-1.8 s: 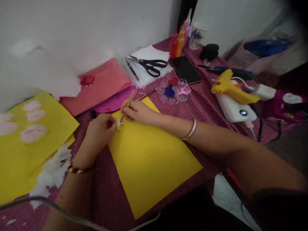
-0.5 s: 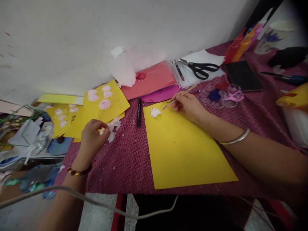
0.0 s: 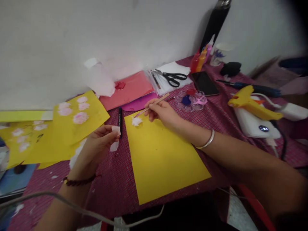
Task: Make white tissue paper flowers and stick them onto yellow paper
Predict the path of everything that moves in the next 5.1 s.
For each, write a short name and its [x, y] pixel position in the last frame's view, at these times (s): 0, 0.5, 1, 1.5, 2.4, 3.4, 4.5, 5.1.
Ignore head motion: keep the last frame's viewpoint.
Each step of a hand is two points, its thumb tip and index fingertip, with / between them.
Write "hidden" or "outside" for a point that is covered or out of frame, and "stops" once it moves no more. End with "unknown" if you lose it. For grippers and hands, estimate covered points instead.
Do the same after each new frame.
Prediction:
thin wooden stick tool: [153, 105] [146, 114] [146, 112] [151, 103] [156, 101] [145, 108] [154, 105] [144, 117]
small white tissue piece: [116, 131] [128, 128] [125, 125] [129, 113] [147, 115] [139, 121] hidden hidden
left hand: [120, 132]/[117, 130] [129, 127]/[128, 126] [125, 125]/[121, 117] [129, 116]/[128, 113] [141, 120]/[142, 120] [140, 118]/[139, 121] unknown
right hand: [148, 105]/[147, 107] [139, 118]/[138, 119] [139, 114]/[138, 116] [144, 99]/[142, 107] [152, 102]/[152, 106] [142, 111]/[141, 114] [148, 106]/[148, 109] [137, 120]/[136, 120]

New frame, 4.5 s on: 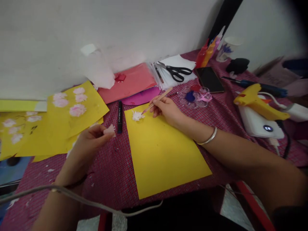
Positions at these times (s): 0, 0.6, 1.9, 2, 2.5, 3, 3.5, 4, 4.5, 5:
thin wooden stick tool: [158, 99] [147, 111] [157, 89] [156, 90] [160, 97] [153, 101] [149, 103] [159, 100] [158, 101] [149, 110]
small white tissue piece: hidden [130, 122] [141, 101] [138, 100] [148, 110] [142, 114] [141, 115] hidden hidden hidden
small white tissue piece: hidden hidden hidden hidden hidden hidden hidden hidden [94, 130] [128, 119]
right hand: [151, 100]/[151, 103] [140, 114]/[138, 115] [151, 88]/[150, 91] [151, 88]/[150, 90] [155, 97]/[154, 100] [145, 104]/[147, 107] [143, 106]/[145, 109] [153, 100]/[153, 102] [151, 102]/[152, 105] [141, 112]/[140, 113]

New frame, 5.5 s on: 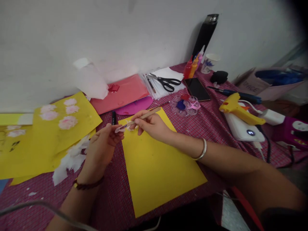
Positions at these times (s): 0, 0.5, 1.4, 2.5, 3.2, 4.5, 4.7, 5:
thin wooden stick tool: [141, 118] [152, 103] [153, 106] [140, 115] [152, 108] [144, 117] [144, 117] [145, 114]
small white tissue piece: [119, 130] [133, 114] [141, 120] [134, 126] hidden hidden hidden hidden
left hand: [116, 124]/[120, 127] [134, 114]/[132, 110] [135, 125]/[137, 126] [133, 123]/[132, 125] [76, 138]/[76, 140] [128, 129]/[125, 127] [127, 128]/[125, 126] [121, 126]/[119, 122]
right hand: [133, 120]/[133, 121] [144, 100]/[142, 99] [148, 105]/[148, 110] [134, 119]/[135, 123] [145, 108]/[147, 113] [135, 121]/[133, 122] [135, 121]/[133, 122] [137, 117]/[135, 118]

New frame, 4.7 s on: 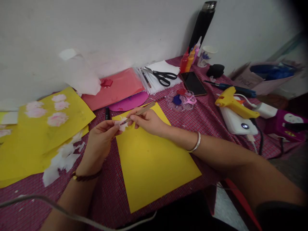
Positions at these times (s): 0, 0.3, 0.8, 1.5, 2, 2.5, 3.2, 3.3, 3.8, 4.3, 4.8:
thin wooden stick tool: [139, 113] [139, 110] [145, 99] [145, 104] [147, 102] [146, 104] [142, 107] [142, 107] [141, 107] [146, 105] [146, 105]
small white tissue piece: [121, 124] [117, 123] [124, 110] [135, 113] [137, 118] [135, 118] [130, 119] [130, 119] [130, 119] hidden hidden
left hand: [121, 124]/[119, 123] [114, 123]/[112, 118] [124, 112]/[123, 109] [132, 123]/[133, 116] [127, 119]/[128, 119] [132, 123]/[132, 124] [128, 120]/[127, 121] [128, 120]/[127, 121] [128, 119]/[127, 122] [78, 133]/[82, 123] outside
right hand: [129, 117]/[127, 118] [130, 112]/[128, 114] [134, 97]/[134, 105] [144, 99]/[144, 103] [141, 102]/[142, 106] [140, 103]/[142, 107] [136, 108]/[138, 111] [136, 108]/[137, 111] [136, 108]/[135, 111] [143, 103]/[143, 105] [144, 101]/[145, 104]

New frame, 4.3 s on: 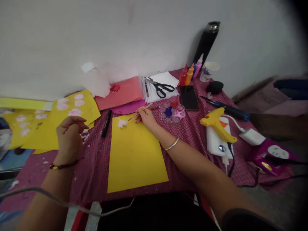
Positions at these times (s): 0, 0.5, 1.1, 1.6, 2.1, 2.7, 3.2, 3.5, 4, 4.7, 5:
thin wooden stick tool: [140, 112] [139, 113] [140, 112] [142, 111] [118, 121] [122, 117] [122, 113] [126, 109] [139, 111] [136, 112] [132, 114]
small white tissue piece: hidden hidden hidden [68, 129] [105, 126] [106, 124] [99, 120] [101, 115] [129, 119] [126, 122] [124, 123]
left hand: [83, 128]/[86, 122] outside [58, 142]/[63, 135] [71, 128]/[70, 129] [107, 126]/[107, 120] [101, 124]/[102, 116] [98, 123]/[97, 120] [100, 118]/[100, 115] [122, 125]/[127, 122] [123, 121]/[123, 122] [123, 122]/[124, 122]
right hand: [138, 111]/[136, 112] [138, 110]/[138, 112] [140, 109]/[140, 111] [140, 108]/[140, 110] [111, 120]/[115, 122] [117, 116]/[120, 119] [118, 106]/[116, 110] [121, 104]/[119, 109] [138, 108]/[136, 112] [132, 112]/[132, 115] [127, 115]/[128, 118]

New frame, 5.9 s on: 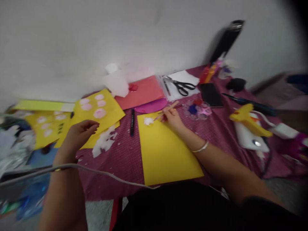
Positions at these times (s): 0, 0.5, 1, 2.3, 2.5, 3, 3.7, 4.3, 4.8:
thin wooden stick tool: [166, 111] [164, 112] [162, 113] [163, 112] [162, 113] [166, 113] [159, 119] [160, 117] [167, 112]
small white tissue piece: hidden hidden hidden hidden hidden [136, 125] [142, 126] [140, 127] [150, 118]
left hand: [96, 127]/[96, 127] [109, 133]/[110, 131] [110, 134]/[109, 132] [108, 146]/[108, 144] [117, 148]/[116, 144] [139, 125]/[136, 123] [145, 127]/[141, 122] [140, 126]/[137, 123] [150, 120]/[149, 118]
right hand: [161, 109]/[162, 112] [160, 111]/[160, 114] [158, 111]/[159, 115] [158, 112]/[159, 115] [158, 111]/[158, 115] [159, 115]/[158, 115] [153, 121]/[150, 121] [155, 118]/[153, 118] [158, 110]/[158, 117]

